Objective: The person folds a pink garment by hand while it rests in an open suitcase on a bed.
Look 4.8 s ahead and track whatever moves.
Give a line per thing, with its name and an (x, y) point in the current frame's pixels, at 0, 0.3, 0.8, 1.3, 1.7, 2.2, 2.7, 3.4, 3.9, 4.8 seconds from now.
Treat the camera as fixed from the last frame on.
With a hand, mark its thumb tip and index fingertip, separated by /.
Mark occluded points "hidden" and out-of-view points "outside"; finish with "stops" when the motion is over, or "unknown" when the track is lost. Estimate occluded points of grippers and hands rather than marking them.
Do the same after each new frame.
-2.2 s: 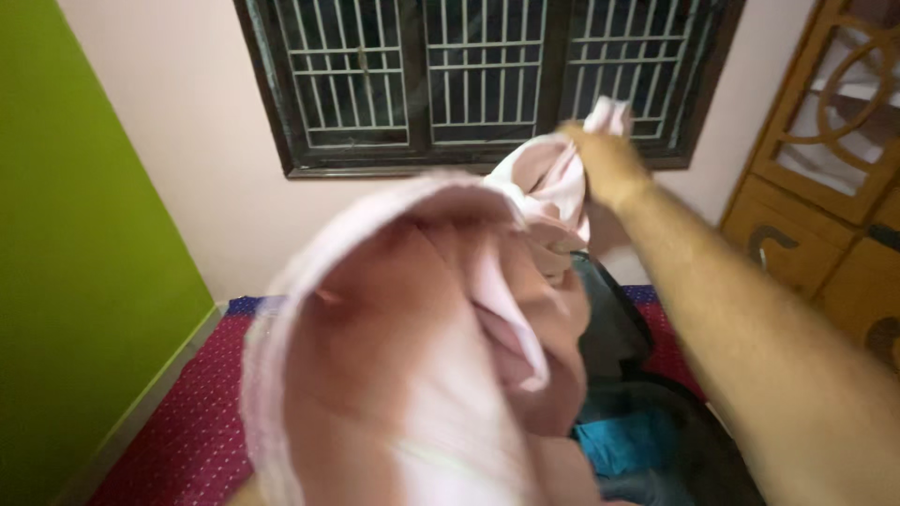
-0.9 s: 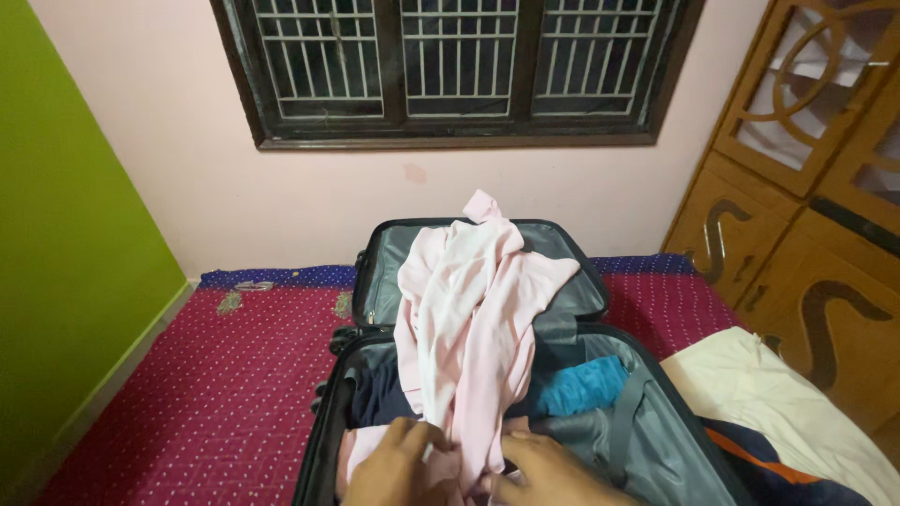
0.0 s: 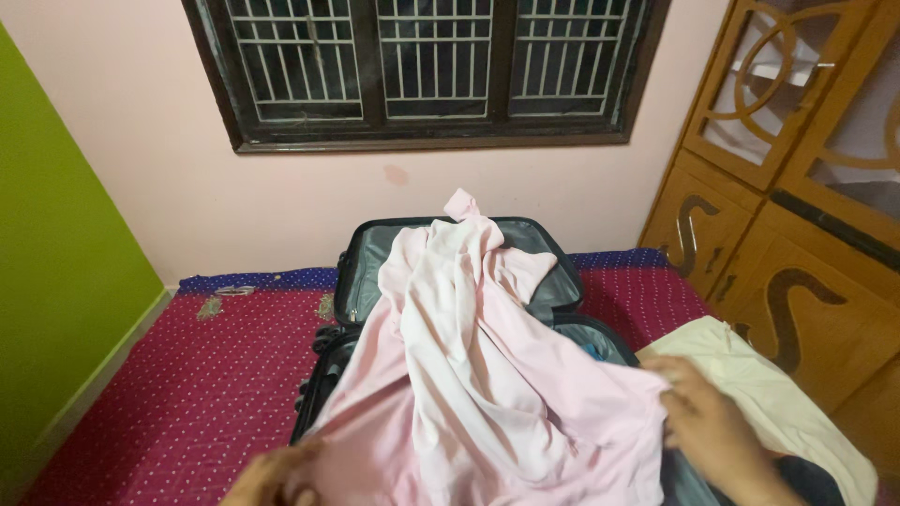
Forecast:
pink button-up shirt: (471, 372) (472, 377) (470, 387) (468, 389) (470, 388) (460, 367) (460, 368) (462, 372) (465, 377) (465, 393)
left hand: (306, 478)/(300, 436) (300, 482)/(309, 455) (281, 474)/(271, 453) (275, 487)/(272, 447) (266, 460)/(243, 420) (442, 477)/(443, 434) (447, 452)/(450, 430) (472, 466)/(472, 429) (471, 468)/(481, 427) (471, 488)/(468, 477)
right hand: (662, 391)/(648, 371) (686, 380)/(667, 365) (658, 407)/(653, 378) (696, 436)/(690, 421) (677, 409)/(687, 380) (536, 464)/(496, 407) (522, 490)/(497, 454) outside/(579, 473) (498, 481)/(483, 475) outside/(508, 499)

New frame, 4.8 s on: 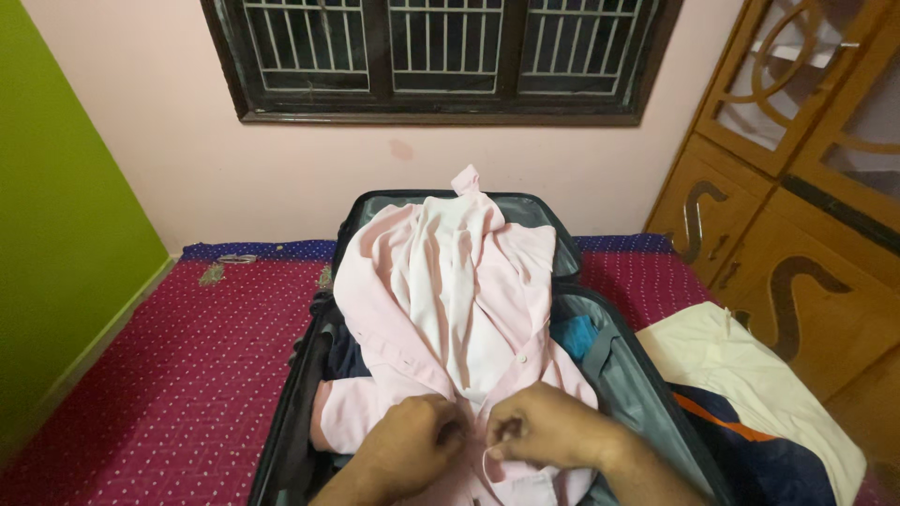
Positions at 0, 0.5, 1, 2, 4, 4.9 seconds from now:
pink button-up shirt: (457, 349) (458, 350) (467, 349) (457, 344) (447, 306) (455, 314)
left hand: (458, 437)/(457, 428) (446, 375)/(435, 378) (467, 401)/(472, 386) (463, 393)/(470, 382) (469, 377)/(460, 381) (464, 400)/(468, 388)
right hand: (494, 460)/(494, 449) (497, 447)/(483, 420) (479, 434)/(487, 417) (481, 408)/(478, 398) unknown

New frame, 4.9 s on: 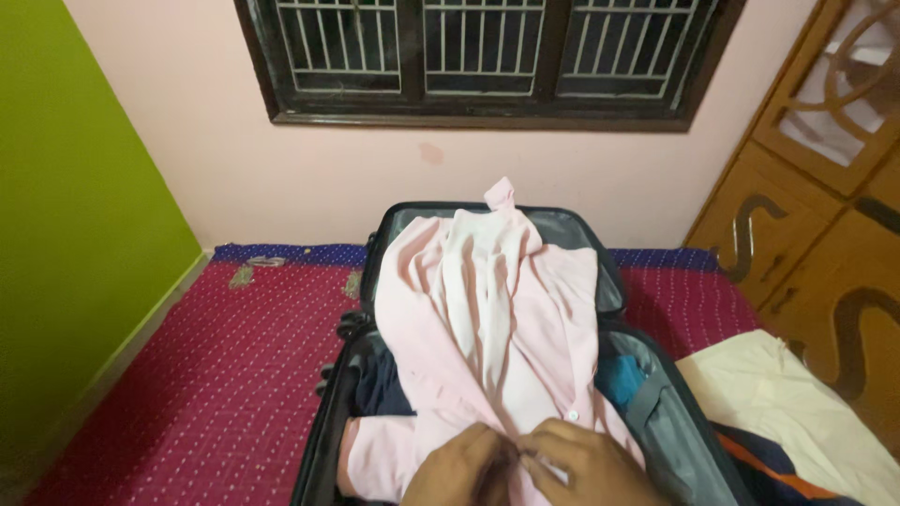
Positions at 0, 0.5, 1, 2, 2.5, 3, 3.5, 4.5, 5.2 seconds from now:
pink button-up shirt: (491, 368) (499, 394) (496, 404) (489, 410) (489, 411) (485, 404) stops
left hand: (499, 469)/(503, 455) (500, 465)/(498, 450) (510, 465)/(507, 453) (505, 467)/(505, 437) (501, 465)/(501, 435) (494, 458)/(496, 417) (498, 470)/(496, 426) (495, 464)/(495, 428) (493, 460)/(499, 444)
right hand: (527, 464)/(524, 450) (520, 472)/(517, 451) (529, 468)/(523, 451) (519, 485)/(520, 466) (516, 487)/(521, 466) (513, 489)/(490, 457) (515, 481)/(499, 448) (514, 479)/(523, 467) (518, 475)/(521, 465)

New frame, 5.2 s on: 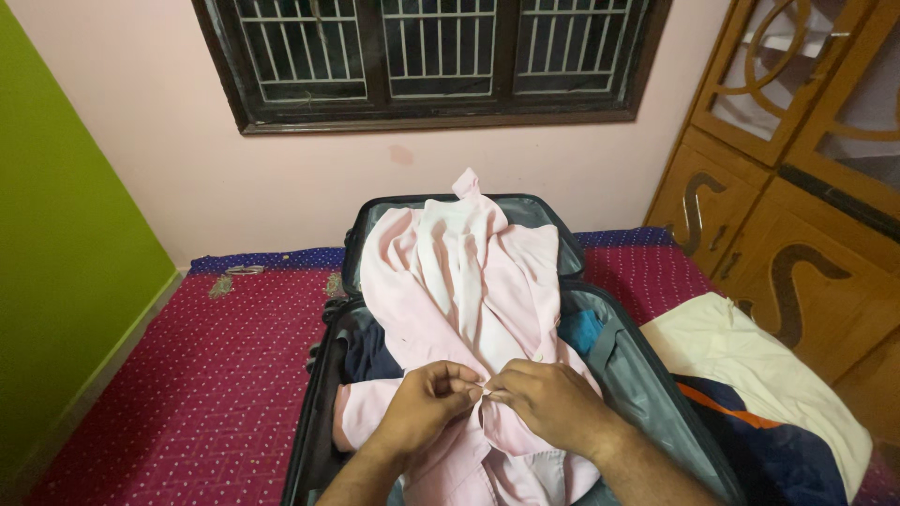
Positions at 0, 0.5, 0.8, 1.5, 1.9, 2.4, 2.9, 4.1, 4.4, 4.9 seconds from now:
left hand: (475, 393)/(479, 381) (475, 391)/(484, 388) (480, 395)/(490, 393) (457, 365)/(456, 379) (449, 383)/(444, 350) (471, 394)/(466, 356) (454, 368)/(451, 353) (470, 354)/(465, 329) stops
right hand: (495, 396)/(497, 389) (495, 391)/(499, 386) (496, 391)/(501, 386) (520, 371)/(507, 356) (536, 394)/(524, 374) (519, 341)/(522, 340) (498, 360)/(493, 349) (491, 363)/(484, 346) stops

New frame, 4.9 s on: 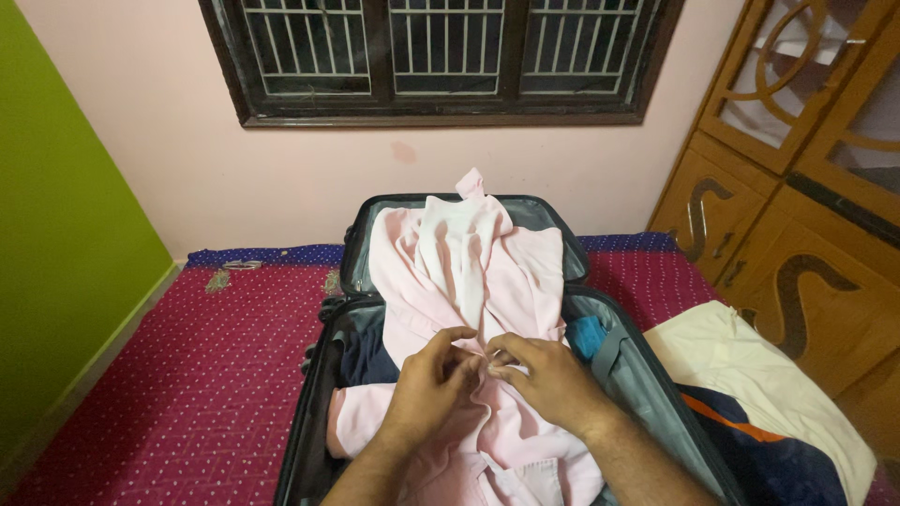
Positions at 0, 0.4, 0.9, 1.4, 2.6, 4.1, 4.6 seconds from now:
left hand: (475, 365)/(472, 334) (475, 367)/(455, 322) (475, 372)/(456, 332) (475, 368)/(464, 335) (475, 359)/(485, 354) (452, 342)/(443, 346) (466, 351)/(470, 321)
right hand: (490, 372)/(490, 353) (493, 380)/(464, 357) (491, 378)/(493, 369) (494, 373)/(497, 366) (494, 362)/(495, 357) (525, 365)/(529, 357) (507, 356)/(499, 343)

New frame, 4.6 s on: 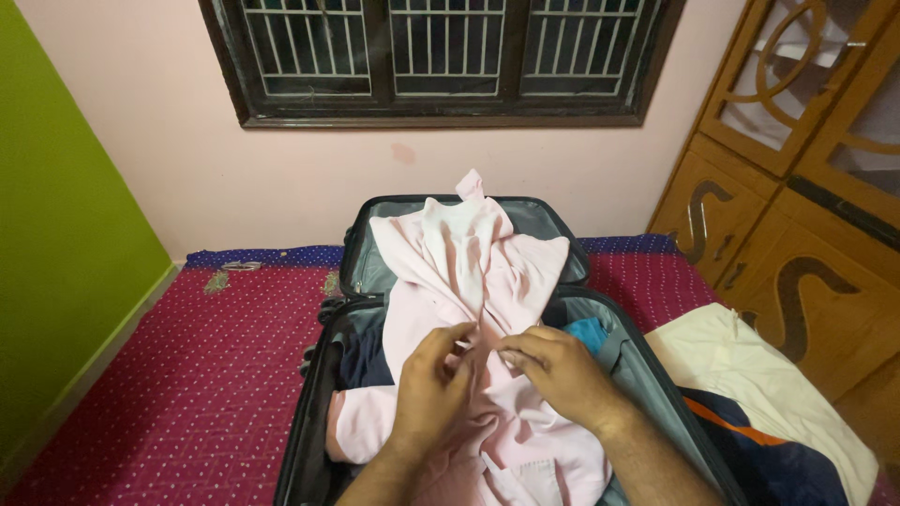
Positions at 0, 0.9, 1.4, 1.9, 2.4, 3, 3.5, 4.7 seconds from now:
left hand: (467, 355)/(470, 325) (488, 364)/(487, 360) (489, 363)/(488, 364) (489, 369)/(492, 368) (476, 356)/(473, 343) (481, 358)/(479, 340) (478, 355)/(473, 332) (479, 363)/(462, 330)
right hand: (508, 360)/(500, 346) (495, 367)/(490, 351) (497, 360)/(495, 348) (496, 367)/(497, 356) (495, 366)/(496, 352) (497, 365)/(496, 355) (497, 363)/(498, 355) (492, 373)/(494, 362)

